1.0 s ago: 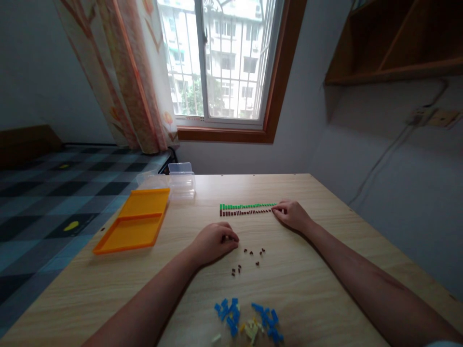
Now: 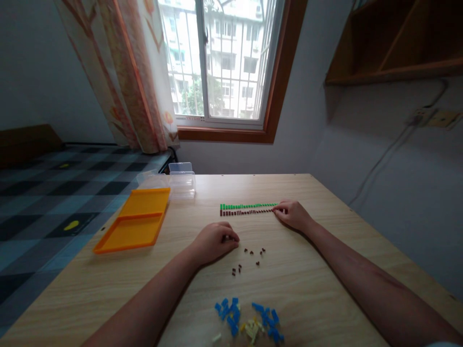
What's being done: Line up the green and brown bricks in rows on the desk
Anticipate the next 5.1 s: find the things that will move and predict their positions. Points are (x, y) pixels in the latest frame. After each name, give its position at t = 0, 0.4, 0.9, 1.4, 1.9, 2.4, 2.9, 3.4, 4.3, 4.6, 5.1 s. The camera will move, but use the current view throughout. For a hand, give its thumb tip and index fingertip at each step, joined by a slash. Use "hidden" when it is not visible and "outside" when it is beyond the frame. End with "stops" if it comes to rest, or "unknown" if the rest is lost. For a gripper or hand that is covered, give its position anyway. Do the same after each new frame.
small brown brick: hidden hidden (237, 239) (237, 238) (246, 230) (275, 208) stops
left hand: (235, 244)/(238, 245) (234, 244)/(238, 245) (227, 240)/(234, 237) (228, 233)/(228, 231) (228, 234)/(228, 230) (231, 235)/(229, 231) (230, 235)/(227, 235) (230, 236)/(227, 236) (242, 247)/(248, 248) (243, 251)/(249, 252) (241, 250)/(241, 250)
right hand: (276, 211)/(272, 212) (276, 211)/(272, 212) (265, 218)/(259, 220) (241, 241)/(237, 240) (253, 230)/(247, 233) (278, 208)/(275, 210) (276, 208)/(274, 210) (276, 209)/(275, 210) (267, 225)/(269, 229) (269, 242)/(265, 240) (267, 252)/(264, 251)

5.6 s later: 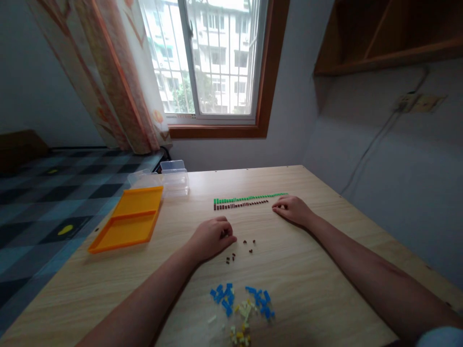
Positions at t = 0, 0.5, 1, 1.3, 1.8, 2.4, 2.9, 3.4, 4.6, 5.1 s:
small brown brick: (235, 239) (234, 239) (234, 239) (234, 239) (234, 240) (235, 234) (234, 235) (237, 236) (273, 201) (272, 200)
left hand: (233, 240)/(229, 241) (232, 238)/(228, 239) (232, 238)/(228, 239) (231, 238)/(229, 239) (231, 239)/(230, 239) (231, 235)/(235, 237) (226, 237)/(234, 239) (225, 235)/(238, 237) (223, 230)/(233, 232) (224, 229)/(233, 232)
right hand: (274, 210)/(273, 211) (274, 205)/(271, 206) (274, 201)/(271, 202) (273, 202)/(269, 202) (272, 202)/(269, 201) (266, 206)/(262, 205) (247, 238)/(240, 239) (246, 238)/(240, 239) (277, 202)/(273, 203) (276, 202)/(272, 201)

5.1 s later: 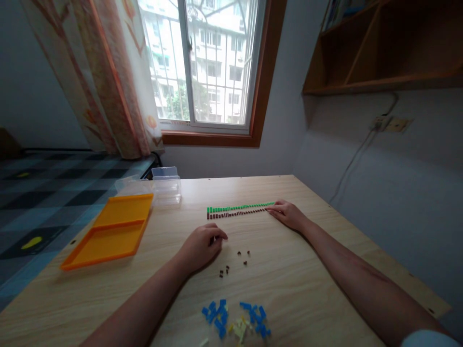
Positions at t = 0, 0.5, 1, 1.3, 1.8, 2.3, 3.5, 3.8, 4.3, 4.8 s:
small brown brick: (249, 253) (249, 253) (249, 253) (253, 253) (258, 246) (270, 217) (268, 211) stops
small brown brick: (239, 254) (239, 254) (239, 254) (239, 254) (239, 254) (239, 254) (239, 254) (239, 251) (252, 240) (260, 230)
right hand: (271, 211)/(266, 210) (268, 216)/(263, 215) (253, 255)/(249, 256) (258, 254)/(255, 256) (265, 245)/(259, 247) (273, 219)/(271, 222) (266, 215)/(262, 216) (243, 252)/(239, 254) (258, 239)/(252, 242) (265, 229)/(262, 231)

